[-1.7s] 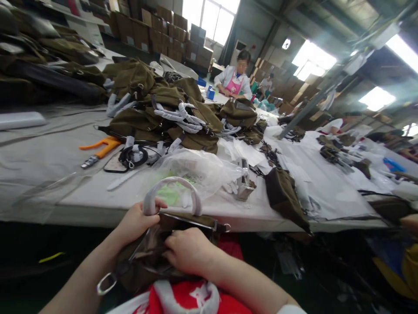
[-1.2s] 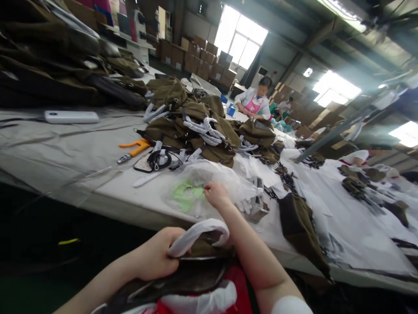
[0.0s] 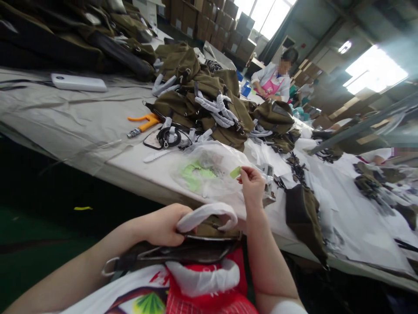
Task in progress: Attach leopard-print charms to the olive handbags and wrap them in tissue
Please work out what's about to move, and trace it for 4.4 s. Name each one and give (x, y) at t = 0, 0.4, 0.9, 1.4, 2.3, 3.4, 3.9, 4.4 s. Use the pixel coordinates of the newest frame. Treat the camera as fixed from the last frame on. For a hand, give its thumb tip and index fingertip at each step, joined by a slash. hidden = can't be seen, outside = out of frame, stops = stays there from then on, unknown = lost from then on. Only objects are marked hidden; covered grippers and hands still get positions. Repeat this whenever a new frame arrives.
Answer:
olive handbag with white-wrapped handles: (186, 247) (188, 241) (187, 243) (189, 242) (187, 235) (194, 239) (195, 234) (209, 235)
small green tag: (235, 173) hidden hidden hidden (185, 250) hidden hidden hidden
left hand: (180, 237)/(193, 235) (183, 234)/(191, 230) (184, 235)/(191, 231) (185, 235)/(192, 231) (198, 213)/(198, 211) (199, 211)/(201, 212) (199, 213)/(200, 214) (193, 223)/(205, 220)
right hand: (240, 169)/(239, 169) (211, 177)/(207, 172) (214, 180)/(208, 171) (214, 180)/(209, 173) (198, 253)/(195, 255) (197, 227)/(198, 236) (180, 235)/(177, 241) (180, 231)/(177, 238)

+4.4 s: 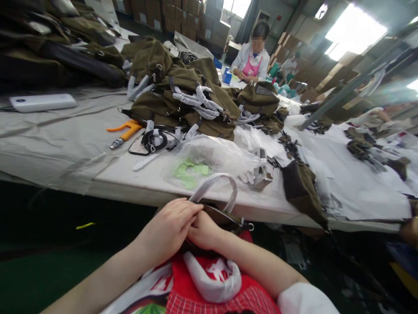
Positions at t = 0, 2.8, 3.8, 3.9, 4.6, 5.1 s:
olive handbag with white-wrapped handles: (209, 227) hidden (201, 219) (203, 219) (194, 224) (191, 221)
right hand: (182, 230)/(180, 236) (290, 192)/(291, 191) (305, 177)/(296, 178) (306, 175)/(298, 174) (189, 201)/(197, 207) (189, 201)/(195, 208)

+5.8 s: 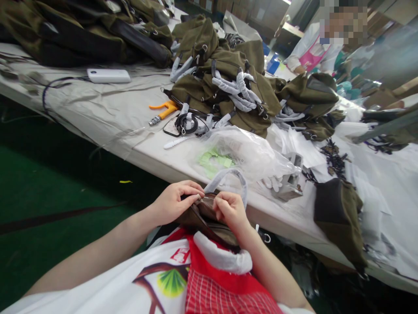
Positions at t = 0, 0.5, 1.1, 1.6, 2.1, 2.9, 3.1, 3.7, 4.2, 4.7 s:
olive handbag with white-wrapped handles: (209, 223) (207, 225) (217, 221) (189, 212) (194, 207) (222, 226) (219, 221) (216, 218) (217, 214) (214, 219)
coiled black strap: (185, 123) (185, 123) (185, 123) (185, 123) (186, 121) (218, 149) (226, 162) (225, 168) stops
left hand: (200, 196)/(205, 199) (200, 198)/(204, 203) (195, 199)/(191, 205) (188, 158)/(189, 161) (183, 124)/(177, 122) (215, 143)/(223, 147) (224, 157)/(237, 155) (186, 189)/(187, 184) (191, 187)/(186, 188) (193, 185)/(196, 184)
right hand: (216, 203)/(214, 211) (208, 206)/(207, 214) (202, 206)/(198, 199) (199, 201)/(201, 206) (201, 199)/(201, 206) (199, 223)/(197, 227) (201, 218)/(198, 224) (198, 217)/(196, 223) (198, 215)/(196, 221) (203, 203)/(204, 209)

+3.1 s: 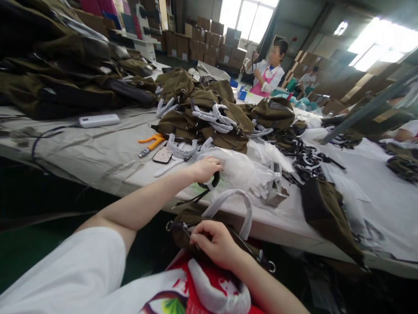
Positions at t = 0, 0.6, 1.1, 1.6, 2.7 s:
left hand: (211, 175)/(222, 171) (179, 214)/(181, 208) (184, 210)/(179, 212) (183, 206)/(187, 205) (181, 219)/(192, 214)
right hand: (194, 237)/(192, 244) (191, 236)/(190, 243) (192, 235)/(191, 241) (195, 221)/(197, 228) (192, 215)/(193, 222)

